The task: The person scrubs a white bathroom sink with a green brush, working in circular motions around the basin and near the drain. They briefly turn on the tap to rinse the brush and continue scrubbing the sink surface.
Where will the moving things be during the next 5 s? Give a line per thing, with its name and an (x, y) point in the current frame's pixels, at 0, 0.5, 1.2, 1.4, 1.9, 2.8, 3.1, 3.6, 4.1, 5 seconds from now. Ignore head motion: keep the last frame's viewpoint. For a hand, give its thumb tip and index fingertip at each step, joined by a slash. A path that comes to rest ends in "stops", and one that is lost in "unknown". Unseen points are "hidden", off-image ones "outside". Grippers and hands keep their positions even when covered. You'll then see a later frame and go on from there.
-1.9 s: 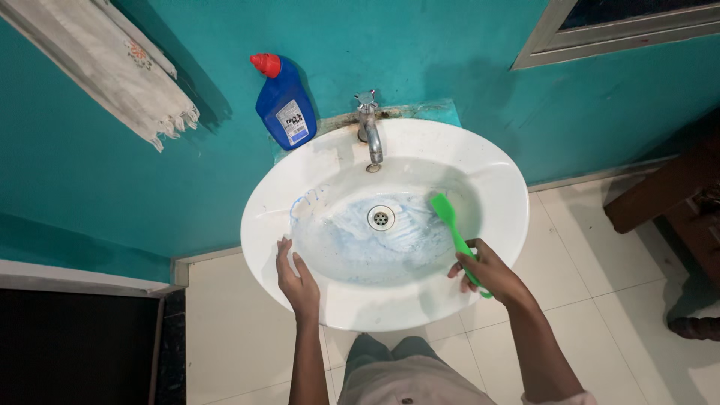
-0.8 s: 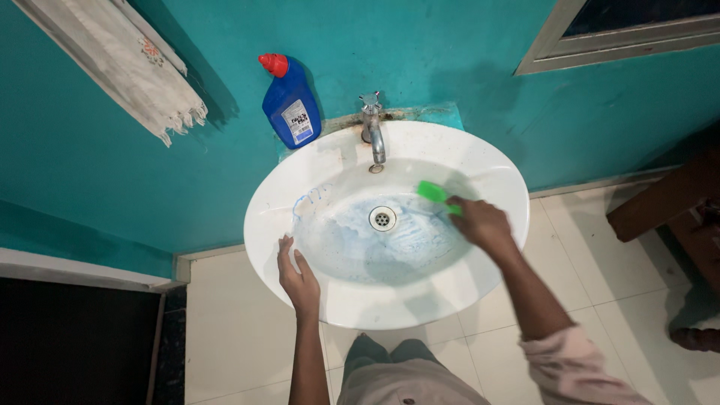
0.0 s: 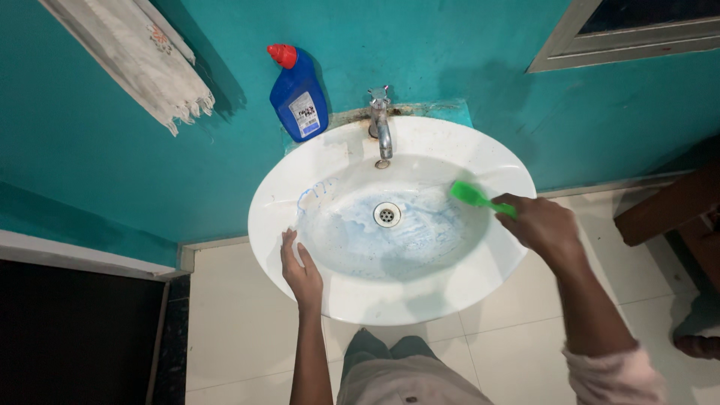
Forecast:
green scrub brush: (497, 206) (504, 200) (468, 210) (462, 207) (428, 238) (442, 235) (449, 232) (457, 220) (410, 231) (461, 224)
right hand: (496, 217)/(496, 202) (503, 201)/(504, 195) (487, 211)/(466, 201) (460, 216)/(458, 198) (424, 244)/(427, 244) (423, 227)/(434, 238) (448, 213)/(452, 228) (438, 213)/(446, 225) (412, 216)/(412, 222) (475, 243)/(465, 216)

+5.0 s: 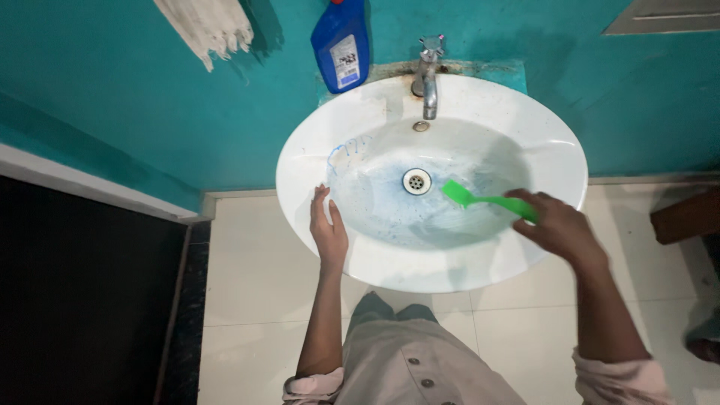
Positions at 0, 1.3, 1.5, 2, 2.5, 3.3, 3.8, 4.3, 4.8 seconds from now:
green scrub brush: (499, 201) (392, 203) (395, 206) (409, 217) (424, 202) (453, 192) (467, 226) (443, 217) (429, 221)
right hand: (511, 222)/(505, 194) (403, 212)/(395, 200) (398, 216)/(393, 206) (402, 229)/(400, 213) (422, 212)/(418, 195) (453, 200)/(456, 182) (468, 238)/(464, 225) (442, 223)/(436, 209) (439, 228)/(426, 221)

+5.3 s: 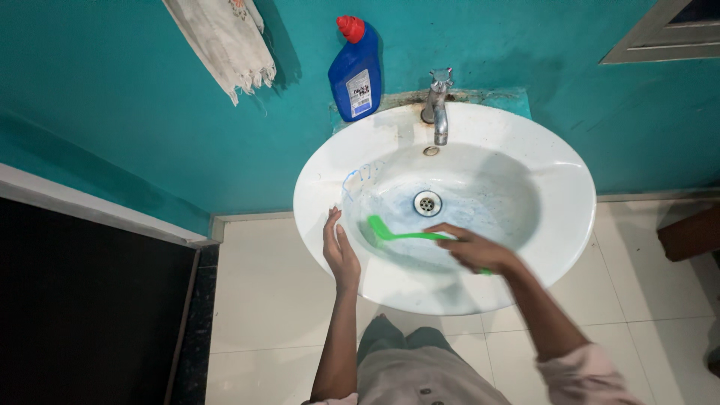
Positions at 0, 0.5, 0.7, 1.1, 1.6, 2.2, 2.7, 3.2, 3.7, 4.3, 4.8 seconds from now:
green scrub brush: (428, 236) (454, 227) (429, 249) (473, 229) (499, 240) (484, 242) (451, 244) (448, 241) (406, 226) (441, 247) (469, 235)
left hand: (339, 226)/(340, 212) (337, 226)/(338, 212) (337, 225)/(339, 211) (337, 225)/(338, 211) (339, 224)/(339, 211) (372, 232)/(371, 223) (453, 246)/(427, 232) (453, 261)/(438, 235) (406, 237)/(402, 220) (415, 265)/(435, 242) (439, 251)/(461, 230)
right hand: (436, 243)/(424, 233) (453, 240)/(456, 224) (432, 259)/(430, 241) (473, 241)/(472, 224) (497, 251)/(500, 232) (483, 252)/(484, 234) (465, 258)/(464, 240) (501, 243)/(486, 230) (568, 230)/(549, 219) (598, 214)/(575, 203) (601, 211)/(575, 201)

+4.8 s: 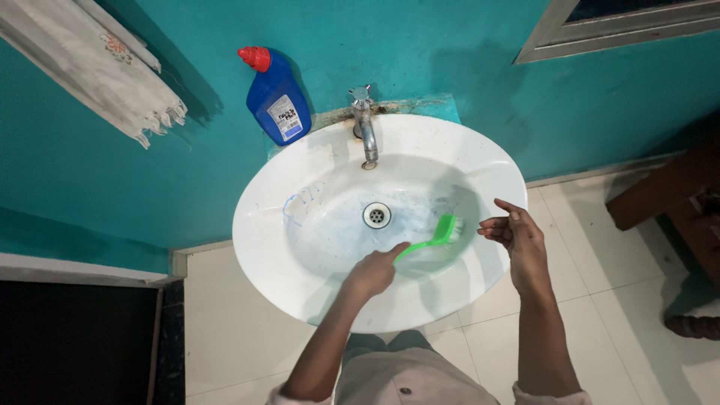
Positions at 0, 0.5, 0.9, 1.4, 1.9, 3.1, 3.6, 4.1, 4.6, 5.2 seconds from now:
green scrub brush: (412, 249) (428, 244) (426, 248) (434, 240) (429, 234) (418, 229) (415, 236) (431, 239) (436, 238) (439, 232)
left hand: (384, 270)/(404, 245) (410, 267)/(424, 235) (410, 273)/(420, 245) (425, 264)/(427, 234) (419, 257)/(420, 230) (421, 250)/(411, 223) (412, 258)/(408, 232) (433, 267)/(422, 239) (442, 266)/(426, 238) (438, 228)/(427, 223)
right hand: (516, 214)/(495, 206) (527, 211)/(506, 203) (531, 217)/(509, 209) (546, 223)/(522, 213) (570, 223)/(543, 212) (538, 221)/(513, 213) (515, 214)/(489, 211) (495, 210)/(473, 208) (491, 220)/(471, 219) (453, 264)/(447, 226)

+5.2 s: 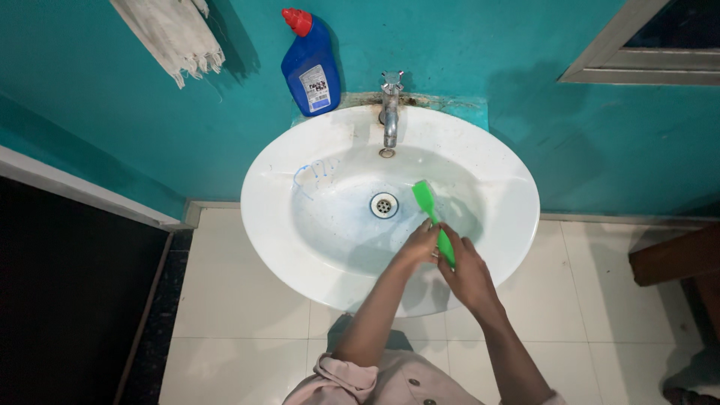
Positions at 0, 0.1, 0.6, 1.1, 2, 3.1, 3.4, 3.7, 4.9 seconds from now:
green scrub brush: (438, 228) (435, 225) (462, 230) (454, 217) (398, 189) (404, 200) (363, 215) (374, 232) (352, 236)
left hand: (439, 225)/(430, 219) (435, 223)/(431, 218) (330, 231)/(330, 221) (311, 218)/(315, 209) (295, 220)/(302, 211) (301, 187)/(314, 182) (281, 197)/(293, 193) (267, 202)/(281, 197) (246, 216)/(261, 208)
right hand: (440, 261)/(444, 223) (440, 252)/(438, 217) (468, 245)/(464, 226) (458, 230)/(456, 216) (404, 204)/(409, 192) (406, 209)/(417, 206) (373, 226)/(382, 217) (374, 237)/(371, 221) (356, 245)/(351, 233)

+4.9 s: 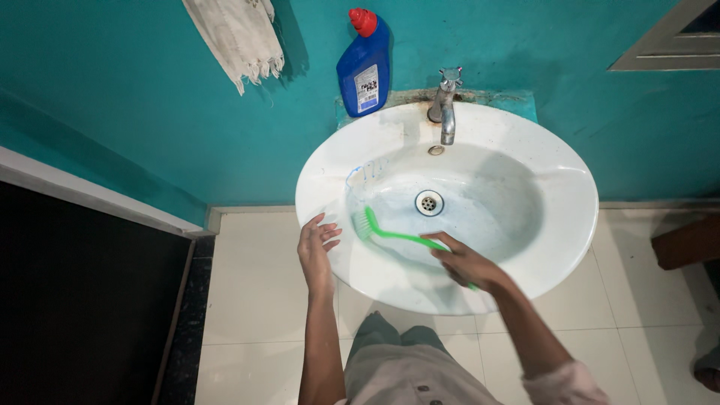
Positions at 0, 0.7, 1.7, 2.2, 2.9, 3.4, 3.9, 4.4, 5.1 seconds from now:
green scrub brush: (419, 240) (410, 239) (429, 251) (432, 243) (415, 225) (439, 233) (432, 236) (464, 243) (494, 213)
right hand: (426, 248)/(415, 236) (415, 246)/(407, 234) (436, 253)/(424, 244) (436, 248)/(425, 243) (418, 234)/(415, 224) (440, 243)/(438, 231) (449, 244)/(428, 226) (467, 262)/(461, 239) (498, 225)/(500, 206)

